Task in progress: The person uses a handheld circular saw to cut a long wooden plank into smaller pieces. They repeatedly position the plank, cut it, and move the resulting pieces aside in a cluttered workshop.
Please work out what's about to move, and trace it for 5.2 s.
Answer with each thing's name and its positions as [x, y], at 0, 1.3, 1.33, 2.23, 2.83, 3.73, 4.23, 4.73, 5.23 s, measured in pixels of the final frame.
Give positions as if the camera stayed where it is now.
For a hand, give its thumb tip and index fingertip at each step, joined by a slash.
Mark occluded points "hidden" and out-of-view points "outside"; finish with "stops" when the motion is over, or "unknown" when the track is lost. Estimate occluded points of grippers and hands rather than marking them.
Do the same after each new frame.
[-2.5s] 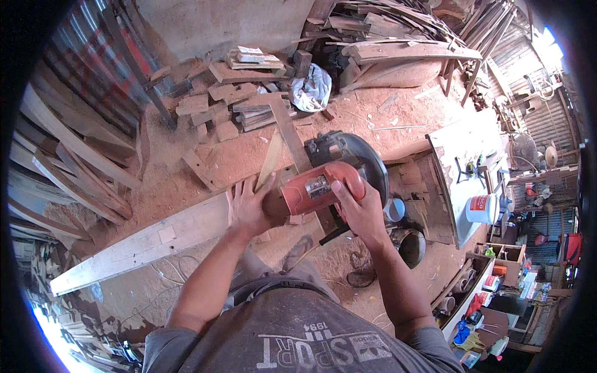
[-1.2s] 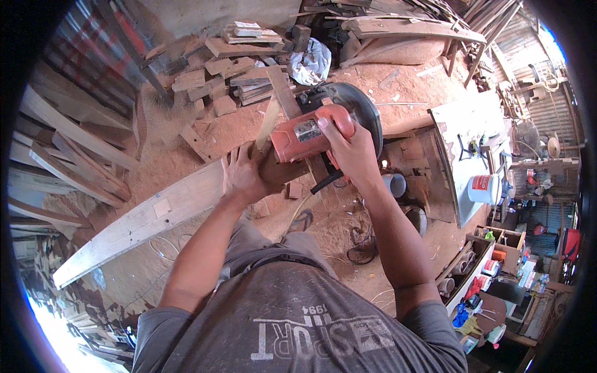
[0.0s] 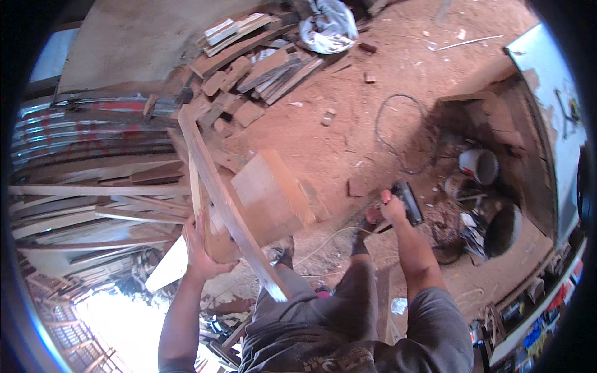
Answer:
red circular saw: [396, 205] [386, 163] stops
triangular wooden saw guide: [219, 191] [250, 164] [247, 170] [106, 203] [195, 214] [188, 244] [338, 255] [335, 215] [344, 137]
long wooden plank: [210, 233] [231, 216] [233, 217] [210, 235] [194, 244] [190, 258] [230, 282] [189, 291] [163, 295]
left hand: [236, 262]/[199, 213] [255, 247]/[224, 194] [257, 245]/[225, 190] [173, 263]/[181, 278] [200, 279]/[211, 275] [168, 282]/[163, 268] [169, 288]/[162, 286] [124, 320]/[123, 322] [112, 341]/[110, 334]
right hand: [381, 204]/[388, 200] [314, 152]/[313, 136] [337, 149]/[333, 130] [189, 269]/[191, 258] [229, 234]/[205, 219] [223, 286]/[182, 246] [391, 301]/[365, 268] [383, 258]/[383, 245] [353, 234]/[360, 223]

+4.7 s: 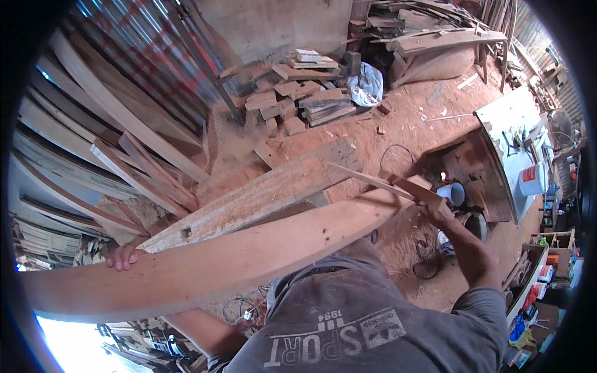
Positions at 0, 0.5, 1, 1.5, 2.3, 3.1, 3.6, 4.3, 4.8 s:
triangular wooden saw guide: [387, 186] [426, 121] [495, 79] hidden hidden hidden [393, 205] [446, 166] [349, 130]
long wooden plank: [201, 269] [162, 267] [104, 208] [338, 8] [280, 236] [242, 244] [280, 216] [263, 194] [285, 172]
left hand: [106, 268]/[108, 268] [95, 276]/[106, 252] [122, 243]/[138, 194] [213, 205]/[227, 181] [272, 224]/[260, 233] [268, 231]/[247, 199] [254, 242]/[252, 205] [186, 250]/[170, 217] [334, 205]/[324, 154]
right hand: [420, 211]/[419, 201] [422, 169]/[420, 170] [473, 115]/[462, 116] unknown

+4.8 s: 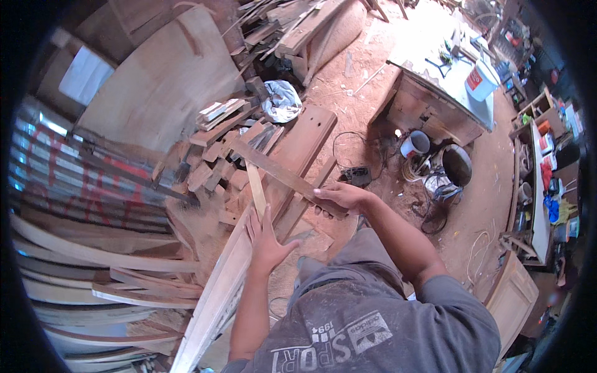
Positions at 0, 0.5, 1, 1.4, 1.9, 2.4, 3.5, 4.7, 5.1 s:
red circular saw: [354, 177] [354, 177] [354, 177] [354, 177] [354, 177] [354, 177] [386, 181] [312, 204] [288, 223]
triangular wooden saw guide: [271, 173] [262, 174] [268, 170] [269, 170] [266, 170] [221, 144] [282, 158] [290, 155] [287, 162]
long wooden plank: [252, 228] [261, 198] [267, 192] [268, 192] [266, 191] [240, 181] [265, 207] [274, 194] [272, 186]
left hand: [299, 244]/[263, 206] [281, 220]/[246, 183] [285, 213]/[252, 173] [286, 211]/[252, 171] [285, 213]/[250, 173] [284, 228]/[234, 188] [296, 206]/[259, 169] [293, 202]/[258, 163] [291, 205]/[256, 164]
right hand: [315, 190]/[314, 205] [332, 184]/[322, 196] [375, 211]/[369, 220] [368, 209]/[362, 217] [367, 208]/[362, 216] [329, 196]/[331, 196] [385, 186]/[384, 185] [290, 202]/[286, 198] [283, 199]/[281, 196]

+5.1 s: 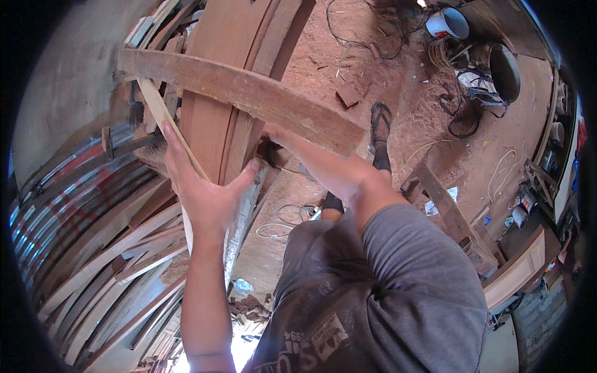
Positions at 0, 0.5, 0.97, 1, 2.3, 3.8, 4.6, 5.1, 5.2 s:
red circular saw: [269, 151] hidden hidden hidden [356, 69] [247, 47] [214, 46] [188, 32] [186, 36]
triangular wooden saw guide: [224, 89] [223, 93] [221, 87] [220, 86] [191, 61] [184, 57] [167, 61] [158, 65] [159, 65]
long wooden plank: [207, 149] [208, 152] [209, 151] [210, 152] [206, 215] [209, 214] [204, 223] [201, 228] [201, 227]
left hand: [252, 166]/[164, 123] [251, 170]/[160, 124] [256, 168]/[165, 122] [257, 167]/[165, 121] [277, 150]/[192, 107] [272, 138]/[194, 105] [278, 144]/[189, 107] [276, 142]/[188, 105] [277, 143]/[194, 105]
right hand: [258, 113]/[255, 107] [260, 117]/[260, 110] [262, 111]/[265, 105] [263, 110]/[267, 104] [402, 114]/[407, 71] [264, 69]/[286, 29] [198, 52]/[232, 29] [150, 45]/[170, 36] [141, 45]/[164, 38]

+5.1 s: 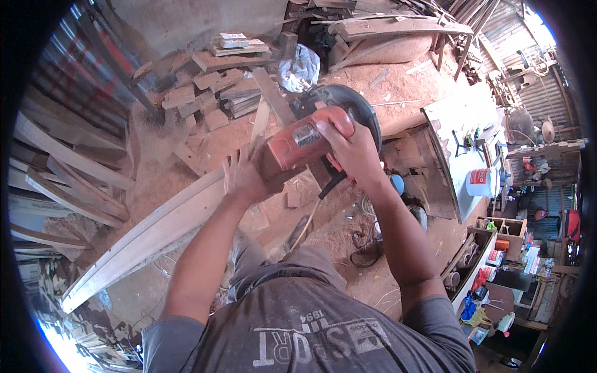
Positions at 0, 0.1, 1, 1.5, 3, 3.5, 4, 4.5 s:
red circular saw: [325, 129] [322, 128] [314, 118] [313, 115] [333, 196] stops
triangular wooden saw guide: [271, 103] [270, 102] [268, 99] [267, 100] [226, 136] [268, 128] [289, 133] [424, 151]
long wooden plank: [191, 200] [190, 200] [192, 197] [192, 195] [224, 156] [206, 192] [207, 189] [221, 179]
left hand: [281, 188]/[259, 134] [281, 189]/[260, 136] [276, 186]/[260, 136] [276, 185]/[260, 131] [243, 216]/[217, 148] [262, 194]/[244, 138] [279, 196]/[259, 145] [194, 233]/[172, 225]
right hand: [323, 124]/[320, 122] [322, 120]/[318, 120] [308, 108]/[314, 123] [309, 106]/[321, 113] [308, 192]/[308, 193] [355, 115]/[357, 117] [328, 182]/[319, 194] [431, 175]/[420, 175]

